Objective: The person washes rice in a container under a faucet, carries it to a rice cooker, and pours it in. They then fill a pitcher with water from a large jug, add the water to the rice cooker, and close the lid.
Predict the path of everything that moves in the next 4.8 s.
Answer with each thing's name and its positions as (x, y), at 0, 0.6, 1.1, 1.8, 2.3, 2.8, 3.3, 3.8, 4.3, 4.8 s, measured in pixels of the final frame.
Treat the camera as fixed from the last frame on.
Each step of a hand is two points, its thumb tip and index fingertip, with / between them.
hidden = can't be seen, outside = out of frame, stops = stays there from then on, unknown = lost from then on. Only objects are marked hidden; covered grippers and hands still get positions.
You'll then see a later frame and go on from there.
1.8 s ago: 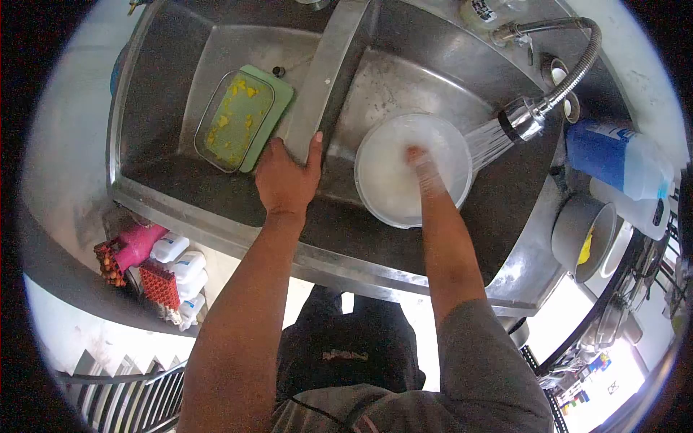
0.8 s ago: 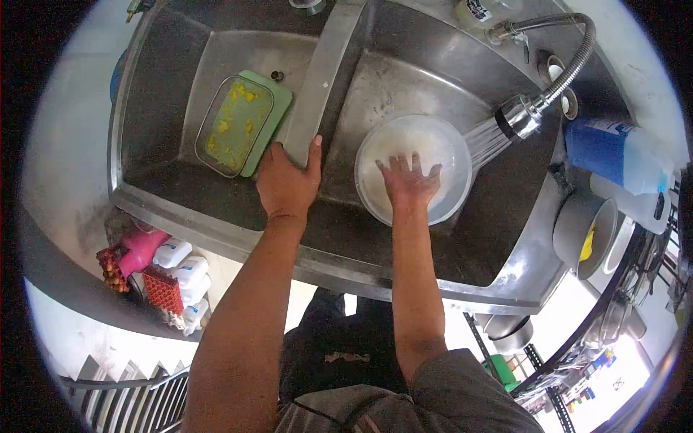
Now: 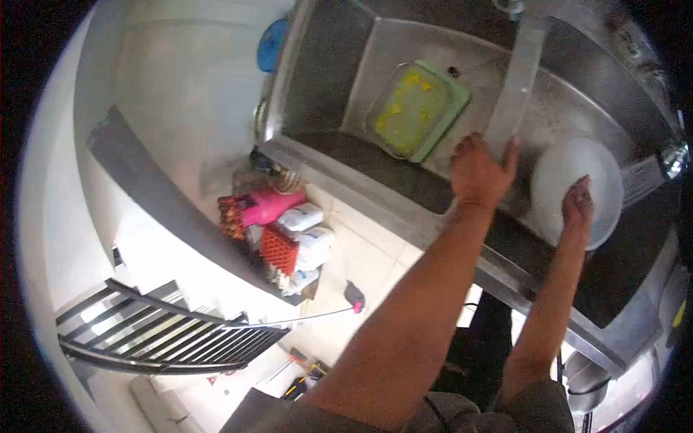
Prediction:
flexible chrome faucet sprayer: (674, 160) (674, 160) (674, 160) (658, 143) (662, 150) stops
right hand: (582, 185)/(582, 174) (594, 183)/(592, 176) (599, 187)/(590, 174) (665, 112)/(660, 112) (665, 167)/(653, 151) (565, 166)/(568, 165) (549, 190)/(552, 193) (561, 173)/(568, 176) (555, 169)/(562, 168) (602, 177)/(583, 160)

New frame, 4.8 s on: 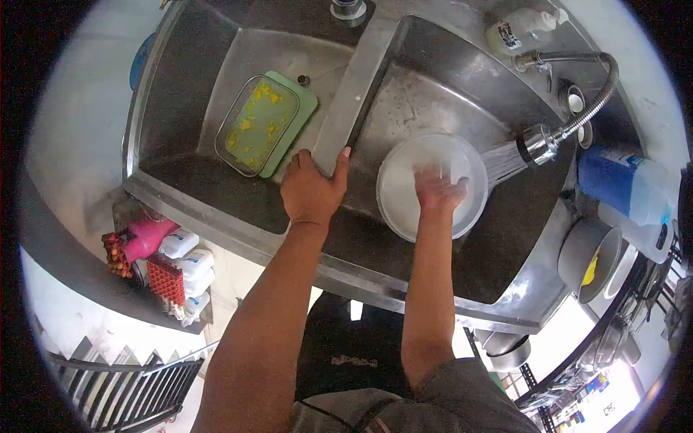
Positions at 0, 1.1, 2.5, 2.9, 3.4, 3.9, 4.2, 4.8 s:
translucent plastic rice container: (432, 187) (432, 187) (432, 187) (432, 187) (431, 187) (433, 195) (439, 198) (446, 194)
small metal faucet handle: (548, 78) hidden (541, 63) (558, 71) stops
right hand: (465, 170)/(443, 156) (540, 126)/(535, 119) (531, 70)/(534, 69) (566, 65)/(554, 58) (461, 218)/(462, 213) (458, 236)/(457, 233) (468, 234)/(465, 238) (479, 213)/(473, 226)

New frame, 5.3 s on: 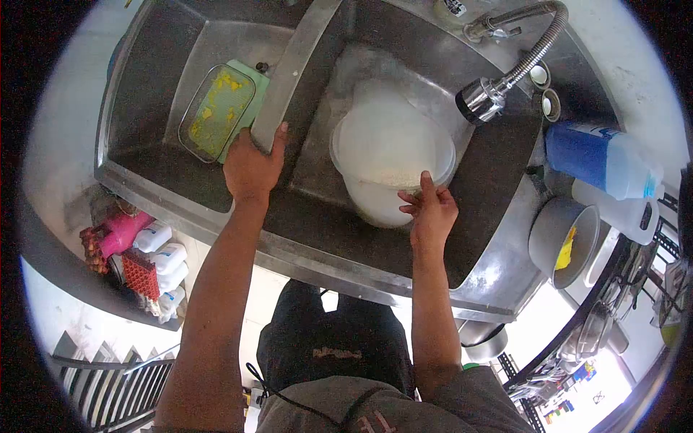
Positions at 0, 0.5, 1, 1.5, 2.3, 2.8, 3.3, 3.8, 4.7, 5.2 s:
translucent plastic rice container: (391, 166) (391, 161) (392, 158) (389, 154) stops
right hand: (429, 171)/(425, 186) (429, 161)/(427, 176) (428, 151)/(430, 168) (426, 141)/(429, 157) (428, 136)/(429, 150) (432, 135)/(431, 150) (432, 131)/(431, 146) stops

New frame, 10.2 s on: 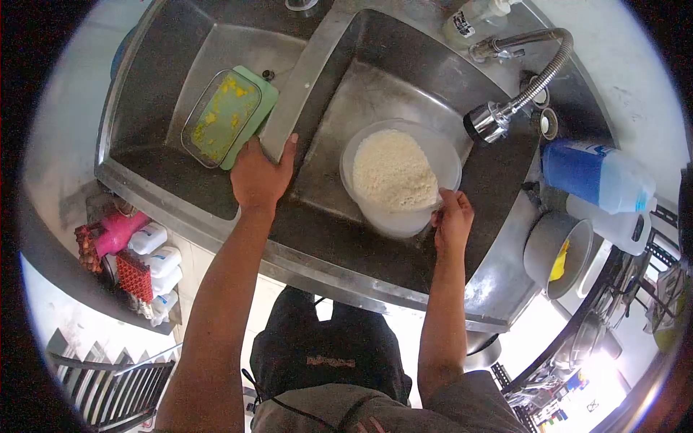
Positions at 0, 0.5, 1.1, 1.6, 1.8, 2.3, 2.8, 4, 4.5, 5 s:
translucent plastic rice container: (401, 178) (389, 199) (371, 183) (362, 176) (357, 174) (353, 171) (357, 172) (386, 188) (478, 273) (456, 359)
left hand: (294, 135)/(258, 141) (296, 135)/(261, 141) (296, 136)/(261, 143) (296, 136)/(261, 143) (295, 137)/(261, 143) (294, 137)/(259, 143) (296, 135)/(259, 141) (294, 135)/(260, 143) (294, 137)/(259, 144) (312, 141)/(272, 141)
right hand: (445, 184)/(446, 194) (437, 191)/(441, 201) (383, 177)/(394, 190) (354, 162)/(366, 178) (347, 159)/(360, 176) (336, 157)/(347, 174) (373, 165)/(383, 181) (427, 218)/(426, 209) (502, 338)/(507, 331) (452, 401)/(455, 400)

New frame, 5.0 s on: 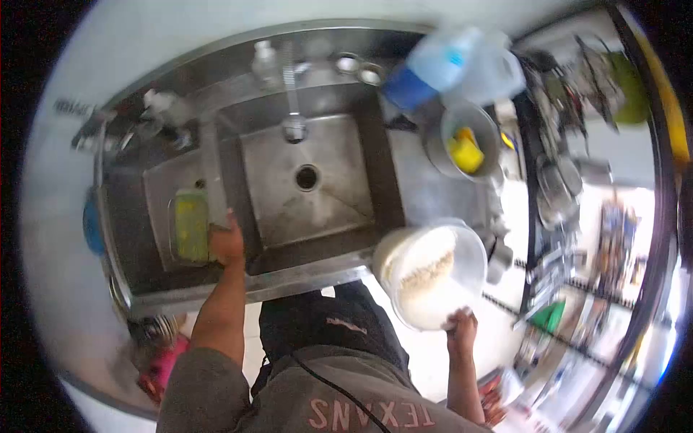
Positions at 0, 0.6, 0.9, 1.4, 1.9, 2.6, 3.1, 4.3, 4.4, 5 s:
translucent plastic rice container: (431, 275) (431, 287) (443, 307) outside outside (557, 404) (582, 336) (611, 247) (612, 241) (616, 228)
left hand: (234, 206)/(219, 220) (319, 235)/(313, 228) (424, 284)/(422, 280) (521, 425)/(514, 425) outside (571, 391)/(568, 390) (586, 326)/(585, 327) unknown
right hand: (456, 309)/(459, 307) (446, 320)/(445, 318) (453, 332)/(449, 333) outside outside (553, 416)/(552, 416) (579, 346)/(578, 346) unknown

